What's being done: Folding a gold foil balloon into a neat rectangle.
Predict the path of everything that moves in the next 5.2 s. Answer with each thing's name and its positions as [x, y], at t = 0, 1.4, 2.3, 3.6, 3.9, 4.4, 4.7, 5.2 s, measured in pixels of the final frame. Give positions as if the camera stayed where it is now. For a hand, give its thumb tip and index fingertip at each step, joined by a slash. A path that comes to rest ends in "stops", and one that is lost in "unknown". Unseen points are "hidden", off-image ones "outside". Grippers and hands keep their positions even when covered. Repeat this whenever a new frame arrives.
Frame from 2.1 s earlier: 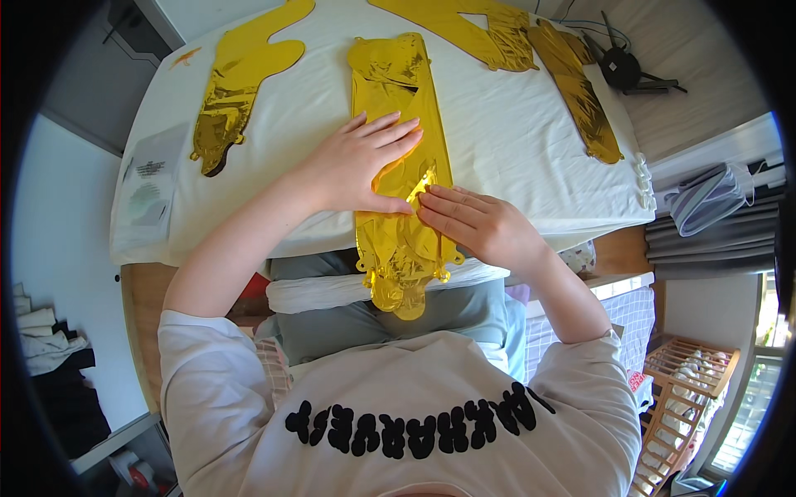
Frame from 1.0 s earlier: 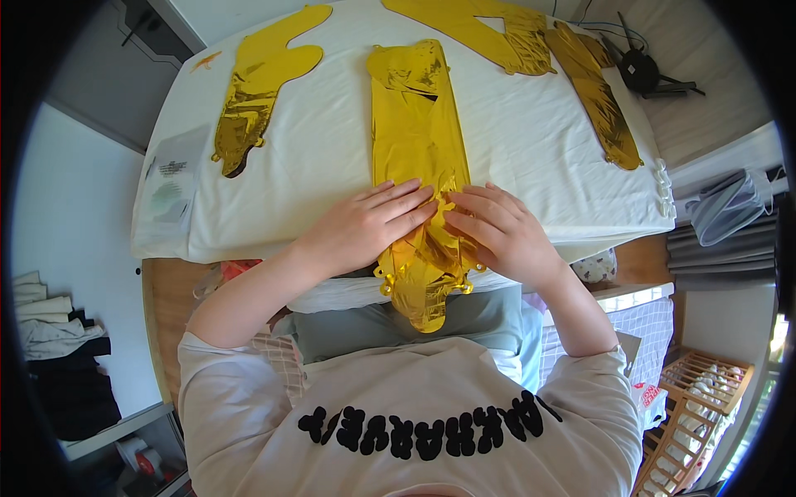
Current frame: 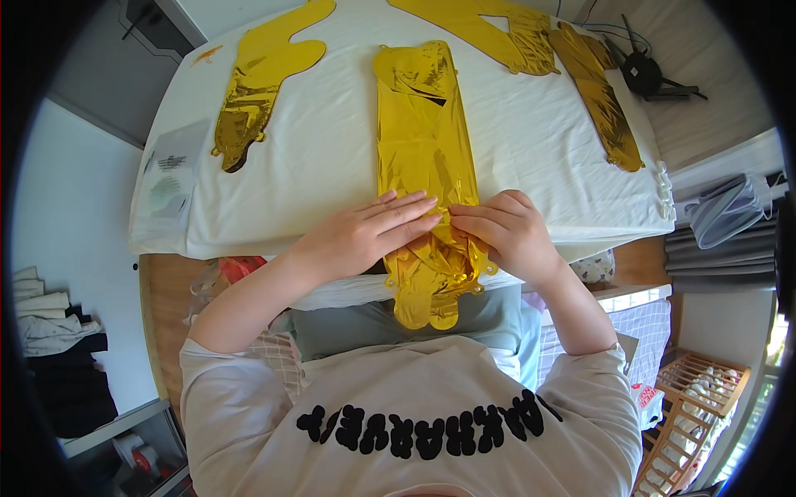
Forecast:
gold foil balloon with red stickers: [427, 174] [426, 162] [433, 130] [433, 184] [434, 182] [434, 169] [433, 141] [432, 142]
left hand: [404, 239]/[434, 217] [393, 219]/[430, 193] [395, 199]/[378, 142] [387, 241]/[400, 229] [386, 243]/[404, 230] [399, 229]/[400, 199] [416, 183]/[386, 189] [398, 214]/[369, 165]
right hand: [470, 238]/[461, 220] [479, 211]/[470, 196] [455, 181]/[459, 188] [471, 248]/[464, 235] [468, 250]/[466, 237] [482, 221]/[477, 201] [466, 200]/[472, 193] [464, 194]/[472, 170]

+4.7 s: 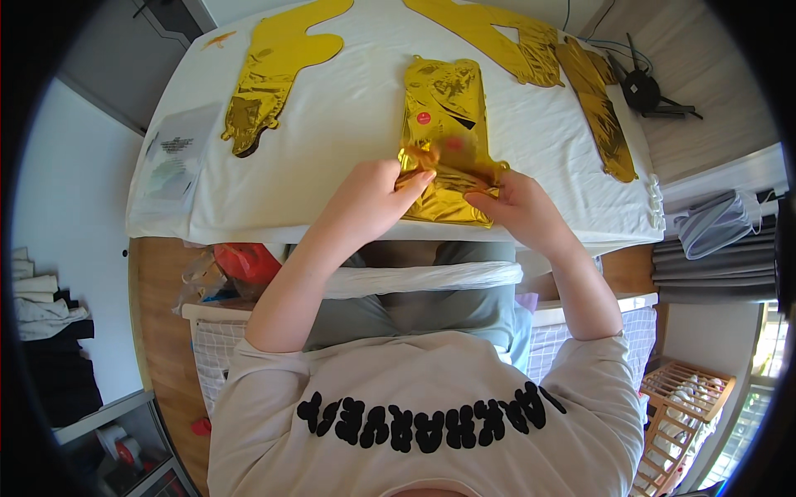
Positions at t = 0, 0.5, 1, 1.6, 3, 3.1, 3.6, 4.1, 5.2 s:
left hand: [428, 180]/[397, 184] [409, 208]/[385, 159] [427, 247]/[426, 201] [427, 240]/[426, 204] [392, 206]/[393, 182] [380, 221]/[382, 197] [369, 241]/[392, 210] [387, 260]/[403, 210] [465, 258]/[489, 196]
right hand: [472, 200]/[477, 193] [471, 194]/[479, 172] [465, 181]/[479, 163] [489, 212]/[511, 160] [459, 187]/[447, 164] [439, 202]/[426, 159] [436, 209]/[420, 164] unknown

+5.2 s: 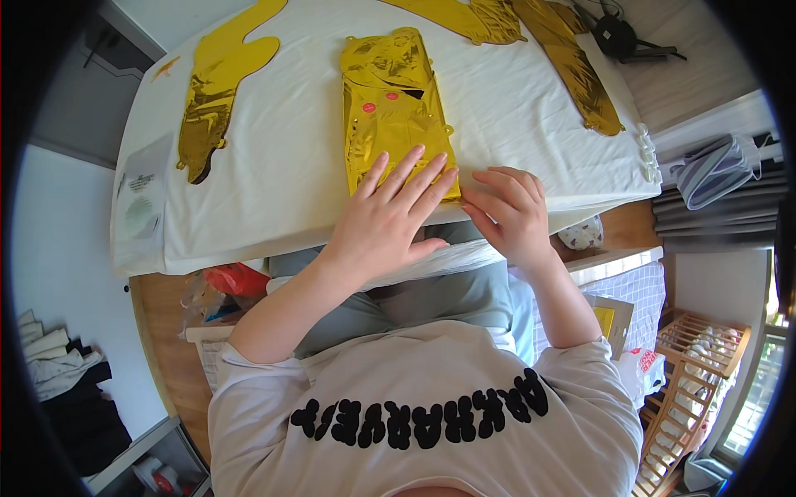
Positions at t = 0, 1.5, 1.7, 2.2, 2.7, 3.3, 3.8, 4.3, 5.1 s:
gold foil balloon with red stickers: [396, 116] [396, 120] [404, 130] [404, 130] [404, 132] [406, 129] [405, 131] [406, 127] [407, 103]
left hand: [440, 244]/[453, 174] [438, 233]/[423, 159] [394, 250]/[367, 152] [377, 235]/[366, 146] [368, 223]/[377, 149] [358, 196]/[376, 153] [358, 177]/[374, 155] [355, 174]/[378, 154] [363, 161]/[361, 142]
right hand: [468, 207]/[469, 192] [465, 219]/[462, 211] [467, 224]/[468, 213] [447, 202]/[445, 137] [453, 195]/[437, 146] [462, 175]/[437, 143] [457, 168]/[436, 144] [460, 168]/[441, 143] [456, 157]/[455, 145]

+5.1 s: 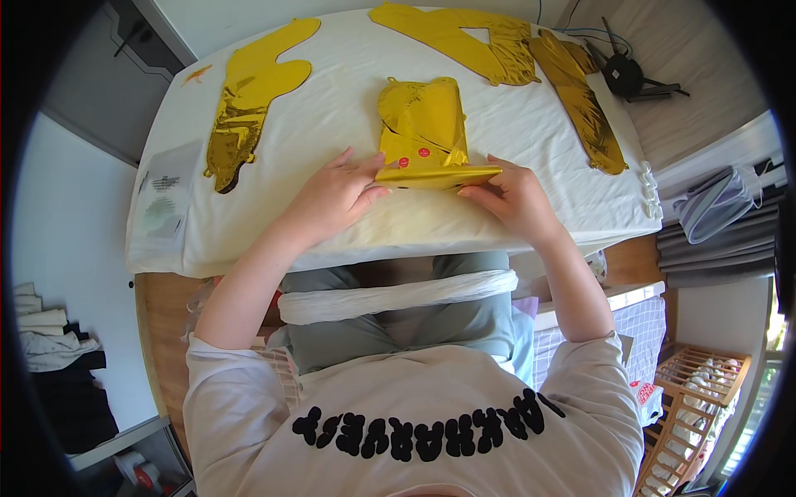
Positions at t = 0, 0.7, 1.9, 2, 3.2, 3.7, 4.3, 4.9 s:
left hand: [383, 191]/[381, 173] [381, 161]/[371, 169] [382, 163]/[375, 154] [382, 163]/[374, 151] [405, 185]/[396, 164] [440, 235]/[412, 174] [443, 241]/[412, 174] [446, 243]/[414, 173]
right hand: [468, 193]/[468, 182] [466, 166]/[479, 134] [465, 170]/[477, 135] [464, 169]/[476, 135] [462, 164]/[468, 130] [464, 165]/[469, 128] [466, 167]/[478, 137] [467, 175]/[480, 141]

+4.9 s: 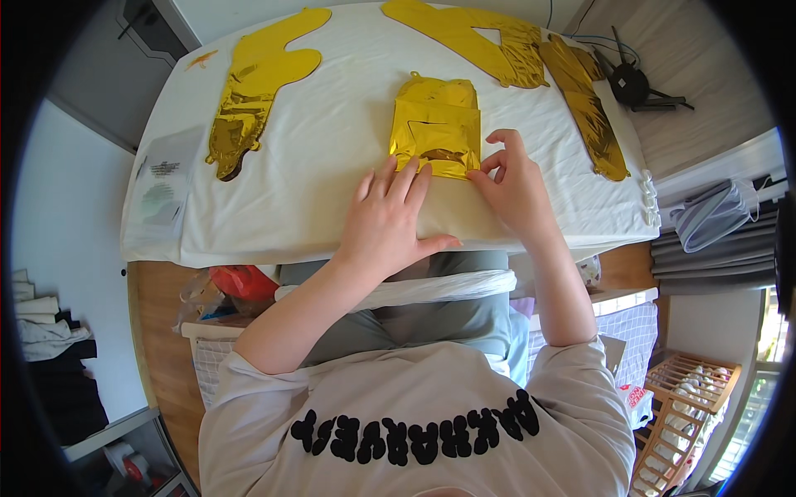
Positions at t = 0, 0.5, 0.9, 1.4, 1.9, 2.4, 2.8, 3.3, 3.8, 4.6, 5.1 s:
left hand: [451, 241]/[424, 169] [446, 240]/[421, 167] [433, 239]/[419, 168] [440, 235]/[420, 167] [448, 237]/[426, 169] [445, 237]/[422, 171] [447, 243]/[425, 175] [447, 244]/[425, 174] [439, 253]/[420, 179] [430, 126]/[423, 105] [458, 160]/[460, 117]
right hand: [475, 174]/[490, 141] outside outside outside/[562, 496] outside [449, 231]/[429, 211] [416, 133]/[407, 117] [415, 139]/[403, 121] [415, 140]/[401, 117] [431, 114]/[409, 96] [462, 85]/[446, 59]

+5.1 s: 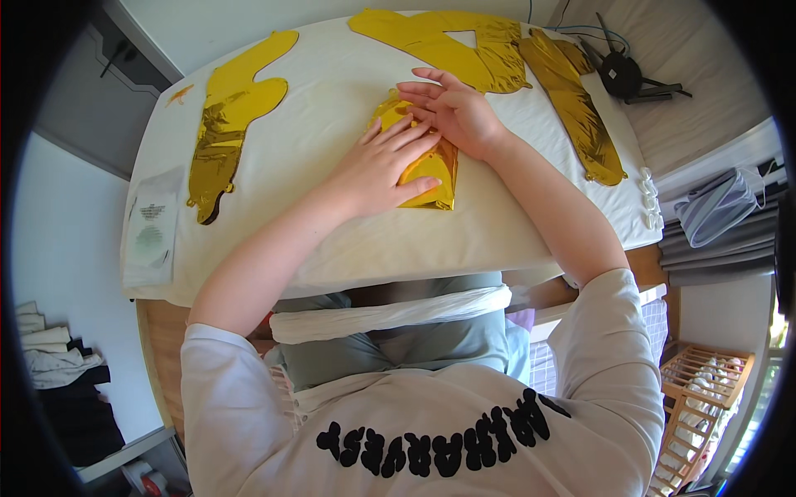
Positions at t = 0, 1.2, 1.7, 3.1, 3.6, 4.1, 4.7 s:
gold foil balloon with red stickers: [417, 152] [416, 153] [414, 154] [415, 153] [417, 153] [413, 152] [400, 195]
left hand: [433, 183]/[433, 134] [439, 199]/[434, 134] unknown
right hand: [431, 101]/[413, 73] [488, 220]/[463, 207] [480, 223]/[459, 209] [450, 196]/[444, 152] [452, 206]/[452, 139] [455, 209]/[456, 134] [456, 228]/[440, 154]

